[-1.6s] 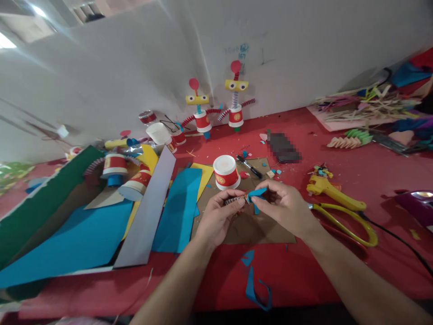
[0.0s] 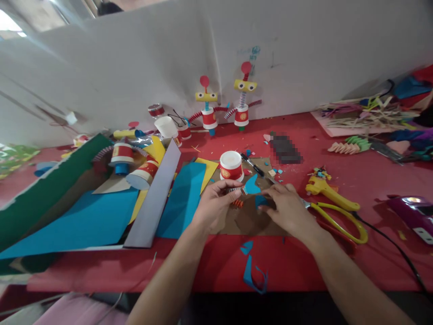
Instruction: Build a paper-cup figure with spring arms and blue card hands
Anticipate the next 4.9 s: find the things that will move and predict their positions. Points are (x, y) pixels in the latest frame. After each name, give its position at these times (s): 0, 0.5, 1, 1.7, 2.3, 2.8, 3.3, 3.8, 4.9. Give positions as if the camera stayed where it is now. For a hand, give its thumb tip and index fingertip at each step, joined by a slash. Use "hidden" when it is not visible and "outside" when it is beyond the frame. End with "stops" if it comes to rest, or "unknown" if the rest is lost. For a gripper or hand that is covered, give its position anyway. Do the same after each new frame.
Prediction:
brown-and-white striped paper spring: (235, 190) (250, 193) (247, 197) (251, 194) stops
blue card hand: (252, 186) (260, 193) stops
orange paper spring: (237, 204) hidden hidden (236, 211) (260, 200) (252, 197) (256, 201) stops
yellow hot glue gun: (328, 190) (328, 190) (328, 190) (328, 190) (328, 190) (323, 187) (343, 220) (334, 225) (331, 225)
left hand: (243, 191)/(242, 186) (254, 195)/(256, 192) (245, 204)/(242, 190) (232, 212)/(238, 207) (262, 198)/(260, 194) (256, 202)/(254, 194) (261, 206)/(258, 198) stops
right hand: (262, 202)/(261, 195) (267, 218)/(263, 206) (273, 230)/(269, 219) (283, 232)/(274, 225) (340, 202)/(339, 193) (322, 190)/(327, 183) (331, 230)/(319, 232) (322, 238)/(306, 238) (318, 237)/(317, 249)

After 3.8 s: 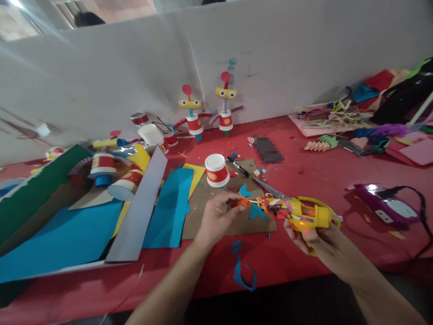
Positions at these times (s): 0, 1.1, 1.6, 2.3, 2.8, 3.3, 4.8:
blue card hand: (256, 213) (256, 213) (256, 213) (258, 211) (250, 197) (255, 198) (258, 202)
yellow hot glue gun: (306, 215) (304, 216) (308, 179) (313, 183) stops
right hand: (298, 229)/(287, 231) (296, 229)/(298, 240) (309, 181)/(311, 176) (262, 213)/(261, 213) (254, 200)/(253, 196) (260, 210)/(252, 215) (256, 205)/(258, 209)

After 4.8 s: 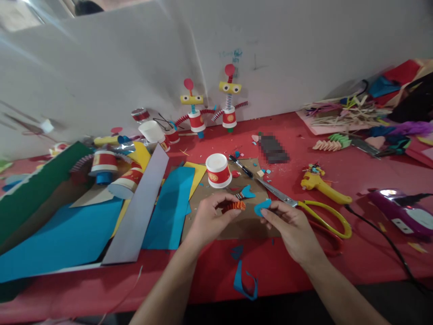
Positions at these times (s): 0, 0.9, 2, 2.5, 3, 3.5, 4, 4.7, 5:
orange paper spring: (236, 206) (223, 196) (230, 206) (233, 211) (246, 224) (244, 236) (240, 237) (237, 243) (236, 244)
blue card hand: (262, 208) (235, 227) (207, 249) (222, 255) (246, 215) (231, 211) (233, 218) (231, 225) (230, 227)
left hand: (240, 210)/(239, 203) (226, 201)/(221, 193) unknown
right hand: (260, 210)/(261, 213) (237, 226)/(242, 225) (211, 248)/(212, 245) (227, 252)/(228, 252) (259, 206)/(256, 201) (241, 207)/(240, 204) (242, 214)/(239, 213) (240, 223)/(235, 217) (240, 225)/(234, 219)

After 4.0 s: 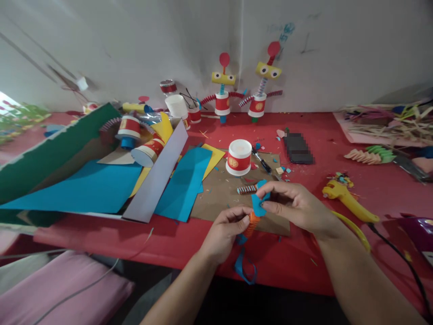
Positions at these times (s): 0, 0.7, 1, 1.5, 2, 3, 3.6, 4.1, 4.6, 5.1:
orange paper spring: (252, 225) (247, 229) (247, 230) (247, 214) (243, 214) (247, 207) (247, 210) (249, 205) (249, 208) (250, 210)
blue card hand: (259, 203) (254, 210) (254, 211) (231, 210) (229, 211) (234, 202) stops
left hand: (253, 216)/(259, 213) (253, 218)/(259, 222) (254, 218)/(259, 222) (246, 216)/(237, 192) (237, 216)/(230, 196) (239, 206)/(234, 207) (240, 205)/(232, 211) (223, 204)/(221, 192) (240, 203)/(232, 201) (240, 210)/(233, 190)
right hand: (260, 204)/(256, 201) (256, 211)/(250, 205) (255, 213)/(249, 206) (250, 219)/(249, 198) (238, 220)/(234, 208) (244, 211)/(239, 204) stops

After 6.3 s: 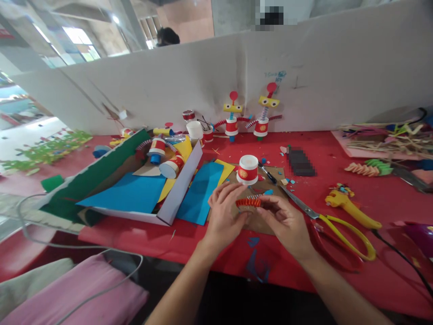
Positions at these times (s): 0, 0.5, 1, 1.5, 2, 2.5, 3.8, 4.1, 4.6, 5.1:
orange paper spring: (249, 202) (265, 193) (264, 207) (275, 211) (239, 203) (234, 200) (236, 191) (226, 168) (253, 200) (253, 203)
blue card hand: (240, 199) (248, 194) (245, 205) (258, 206) (221, 202) (218, 199) (227, 191) (232, 195) (241, 200) (242, 203)
yellow hot glue gun: (348, 206) (348, 206) (348, 206) (348, 206) (348, 206) (348, 206) (348, 206) (348, 206) (361, 190) (324, 226)
left hand: (249, 210)/(249, 187) (248, 210)/(218, 179) (244, 211)/(228, 188) (257, 233)/(233, 195) (235, 217)/(214, 190) (231, 210)/(215, 189) (239, 193)/(243, 187) (228, 171)/(227, 167) (255, 202)/(253, 196) (255, 205)/(255, 199)
right hand: (259, 209)/(258, 199) (273, 199)/(273, 193) (273, 214)/(273, 207) (280, 216)/(278, 209) (249, 207)/(246, 200) (245, 202)/(238, 197) (297, 199)/(293, 190) (354, 214)/(351, 208) (343, 199)/(347, 203) (321, 239)/(302, 239)

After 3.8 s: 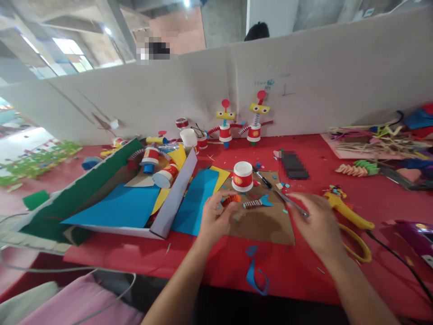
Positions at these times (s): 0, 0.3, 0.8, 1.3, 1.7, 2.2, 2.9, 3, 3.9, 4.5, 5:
orange paper spring: (232, 200) (220, 176) (249, 208) (249, 211) (249, 214) (249, 215) (230, 194) (221, 182) (227, 172) stops
blue card hand: (223, 200) (228, 204) (237, 209) (238, 212) (239, 214) (240, 214) (216, 198) (209, 190) hidden hidden hidden
yellow hot glue gun: (345, 210) (345, 210) (352, 193) (320, 233) (319, 235) (319, 233) (327, 206) (330, 201) (320, 204) stops
left hand: (235, 202)/(238, 195) (222, 180)/(221, 175) (251, 211)/(249, 204) (251, 213)/(251, 207) (253, 216)/(254, 210) (253, 217)/(253, 211) (229, 195)/(230, 190) (224, 187)/(225, 182) (225, 175)/(231, 171) stops
right hand: (292, 204)/(288, 196) (348, 216)/(346, 210) (337, 203)/(341, 206) (317, 246)/(300, 247) (313, 245)/(301, 252) (315, 246)/(304, 253) (321, 211)/(327, 216) (326, 206)/(333, 211) (242, 182)/(246, 164) stops

